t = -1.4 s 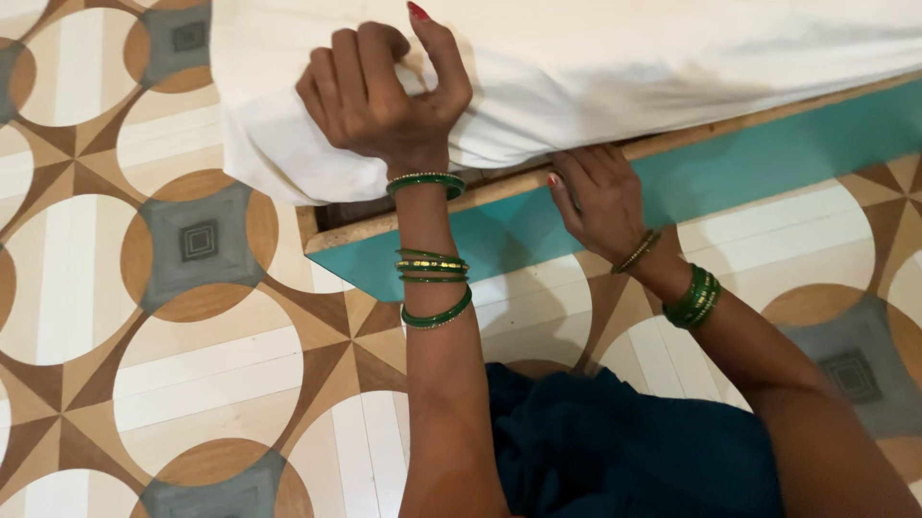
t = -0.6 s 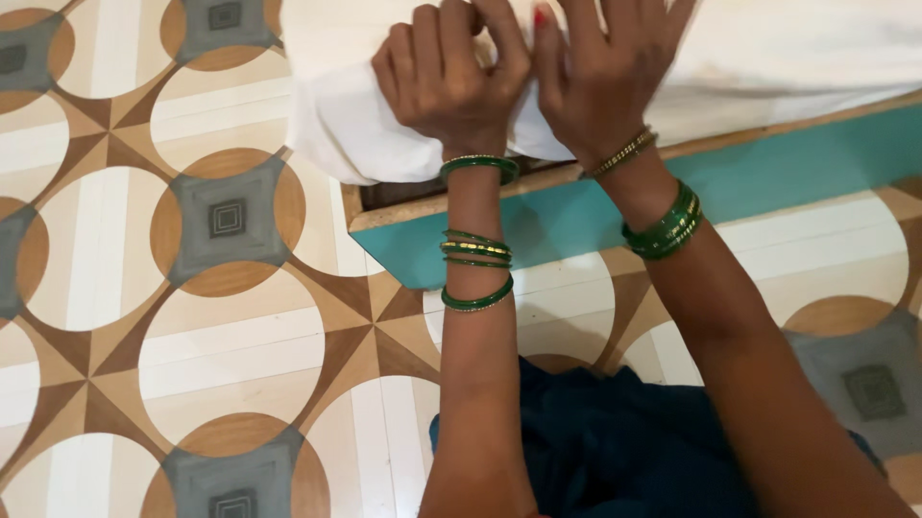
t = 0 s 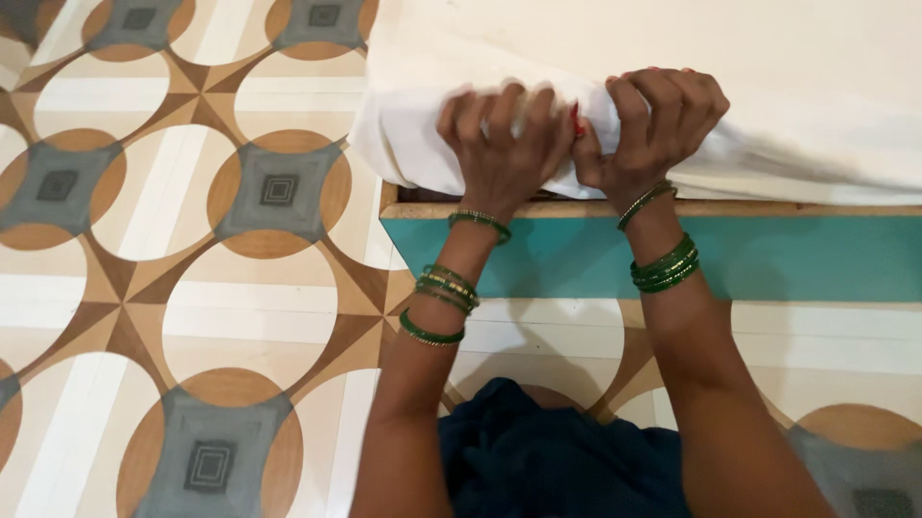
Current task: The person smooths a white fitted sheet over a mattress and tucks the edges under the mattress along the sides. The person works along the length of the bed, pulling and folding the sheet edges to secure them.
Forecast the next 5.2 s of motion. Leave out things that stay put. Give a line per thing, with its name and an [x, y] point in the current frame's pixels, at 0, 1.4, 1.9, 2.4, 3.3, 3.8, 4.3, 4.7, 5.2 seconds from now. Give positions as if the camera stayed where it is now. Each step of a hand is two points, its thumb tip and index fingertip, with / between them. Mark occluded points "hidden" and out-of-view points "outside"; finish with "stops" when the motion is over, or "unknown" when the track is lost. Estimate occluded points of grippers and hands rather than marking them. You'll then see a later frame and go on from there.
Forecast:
white fitted sheet: [634, 79] [670, 54] [649, 74] [632, 98] [646, 98] [639, 109] [583, 102] [576, 117] [486, 103]
left hand: [558, 109]/[539, 102] [525, 40]/[511, 45] [526, 30]/[517, 45] [527, 24]/[514, 42] [532, 33]/[521, 55] [532, 70]/[512, 86] [538, 91]/[501, 30] [544, 93]/[514, 34] [625, 147]/[607, 58]
right hand: [581, 115]/[611, 85] [573, 129]/[591, 127] [554, 186]/[567, 186] [523, 209]/[543, 206] [780, 165]/[824, 136] [742, 160]/[794, 124] [595, 93]/[607, 43] [599, 105]/[611, 50] [626, 83]/[629, 41]

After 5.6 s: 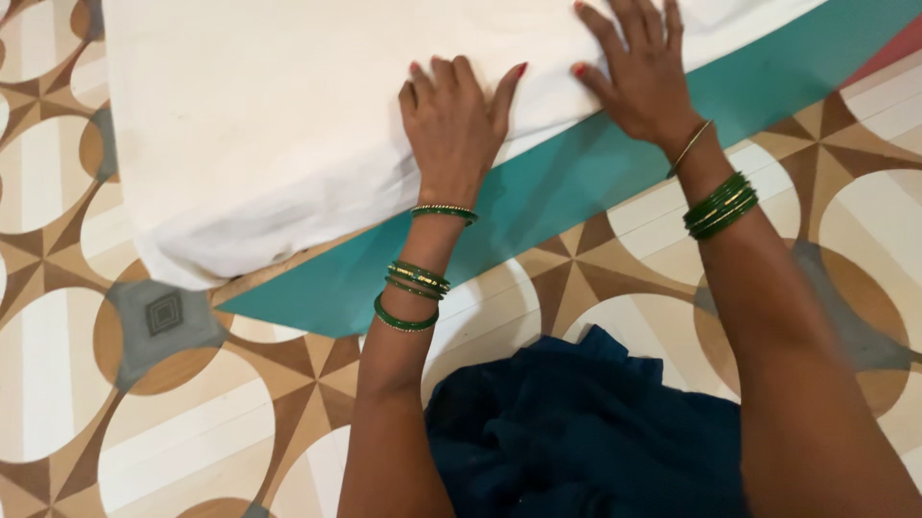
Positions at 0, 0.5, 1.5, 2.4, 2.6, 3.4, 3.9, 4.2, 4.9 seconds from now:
white fitted sheet: [367, 108] [479, 86] [411, 112] [385, 116] [374, 116] [458, 148] [463, 151] [452, 150] [443, 175]
left hand: [518, 67]/[460, 77] [444, 43]/[426, 77] [584, 29]/outside [582, 77]/[546, 45] [578, 75]/[546, 46] [572, 59]/[539, 17] [591, 76]/[560, 71] [586, 82]/[567, 78] [607, 70]/[589, 70]
right hand: [571, 65]/[582, 9] [570, 102]/[591, 46] [580, 107]/[597, 55] [596, 114]/[596, 99] [607, 104]/[613, 87] [613, 103]/[617, 102] [622, 84]/[621, 85] [616, 82]/[618, 82] [618, 133]/[628, 96]

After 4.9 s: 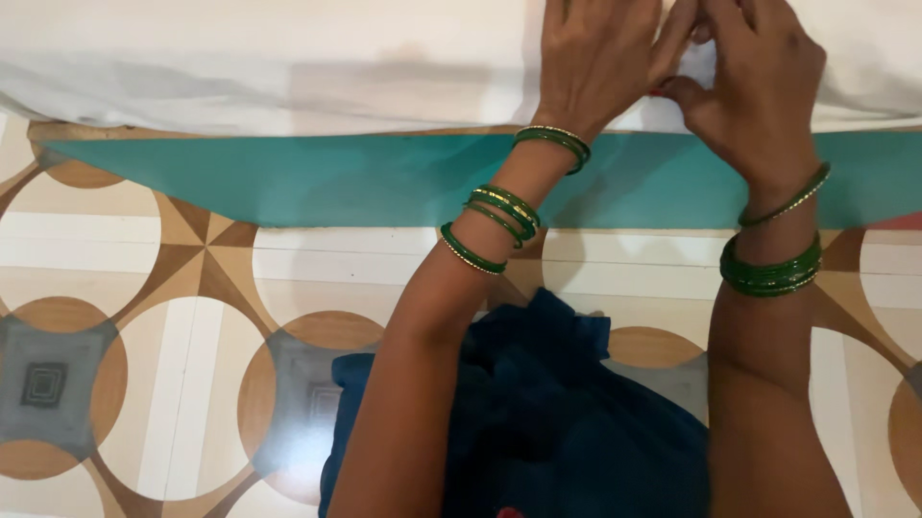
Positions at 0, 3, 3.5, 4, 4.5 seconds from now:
white fitted sheet: [447, 65] [430, 72] [439, 59] [401, 72] [391, 84]
left hand: [679, 1]/outside [692, 24]/outside outside unknown
right hand: [661, 89]/[690, 40] [548, 175]/[585, 138] [577, 189]/[618, 146] [557, 192]/[577, 156] [481, 197]/[514, 147]

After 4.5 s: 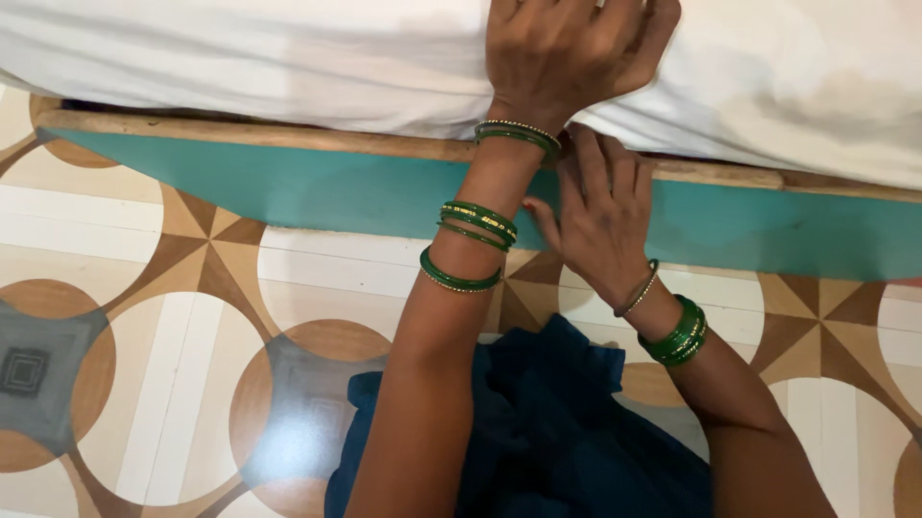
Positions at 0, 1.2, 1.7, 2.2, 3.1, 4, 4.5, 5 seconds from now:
white fitted sheet: [447, 72] [484, 68] [541, 44] [635, 38] outside outside outside outside
left hand: outside/[614, 16] outside/[624, 10] outside outside [829, 37]/outside [866, 20]/outside outside outside
right hand: [525, 195]/[564, 145] [557, 186]/[582, 138] [854, 97]/outside [837, 122]/outside [870, 73]/outside [841, 42]/outside outside outside

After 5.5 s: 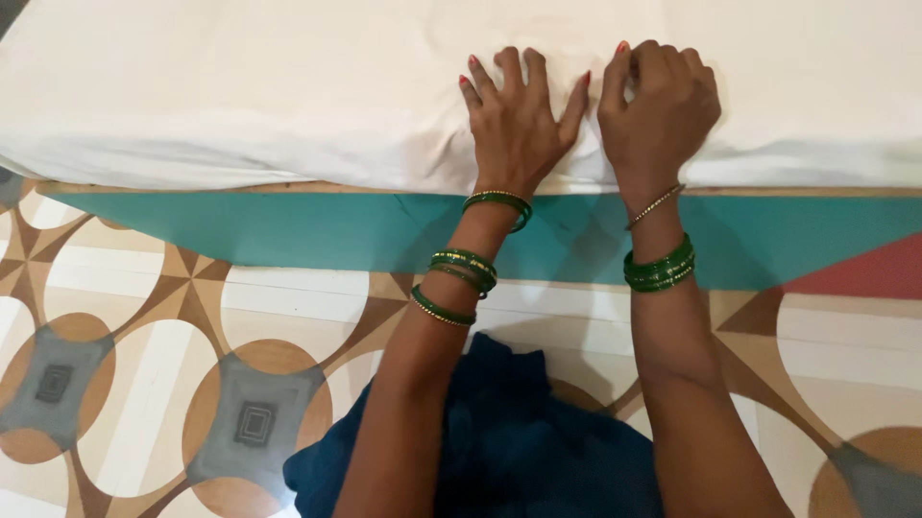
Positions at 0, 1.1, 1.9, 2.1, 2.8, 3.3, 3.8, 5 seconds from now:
white fitted sheet: [447, 94] [400, 117] [394, 137] [392, 139] [395, 137] [402, 131] [402, 126] [422, 94]
left hand: [582, 79]/[519, 63] [562, 67]/[547, 74] [558, 75]/[537, 60] [554, 73]/[536, 69] [550, 70]/[532, 71] [552, 63]/[531, 56] [557, 64]/[532, 57] [562, 58]/[536, 85]
right hand: [628, 51]/[629, 79] [567, 194]/[567, 186] [557, 211]/[557, 194] [557, 214]/[551, 192] [554, 218]/[547, 193] [529, 218]/[545, 186] [578, 235]/[591, 206] [618, 217]/[646, 188]

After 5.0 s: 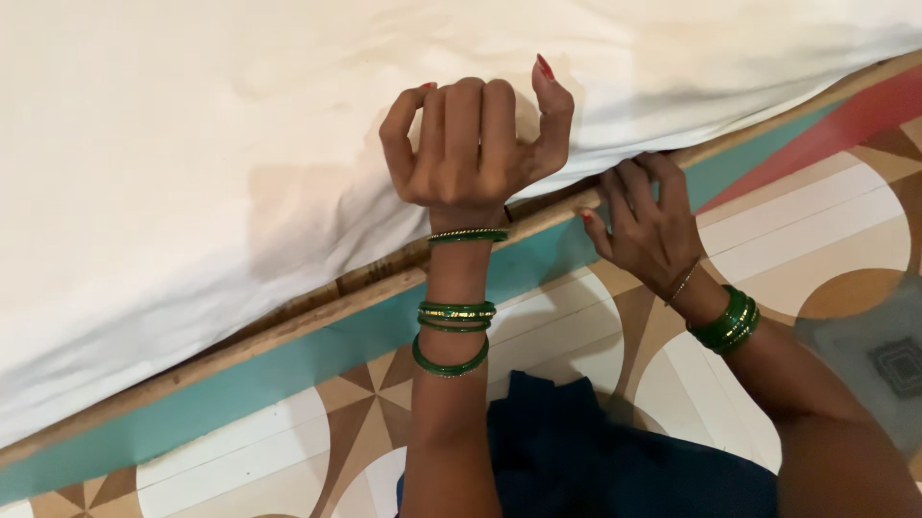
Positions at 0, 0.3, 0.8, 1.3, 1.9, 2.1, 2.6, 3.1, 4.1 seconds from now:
white fitted sheet: [339, 144] [334, 148] [344, 161] [336, 164] [342, 172] [345, 157] [380, 121] [355, 123] [389, 133]
left hand: [528, 62]/[496, 101] [528, 60]/[495, 97] [533, 63]/[498, 96] [530, 68]/[508, 103] [571, 102]/[519, 62] [592, 155]/[552, 85] [421, 64]/[360, 24] [435, 104]/[367, 51] [402, 93]/[378, 88]
right hand: [587, 208]/[607, 171] [592, 207]/[607, 170] [580, 222]/[600, 165] [584, 194]/[605, 187] [604, 78]/[596, 40] [578, 84]/[567, 48] [589, 124]/[570, 70] [506, 105]/[502, 51] [416, 226]/[410, 180]

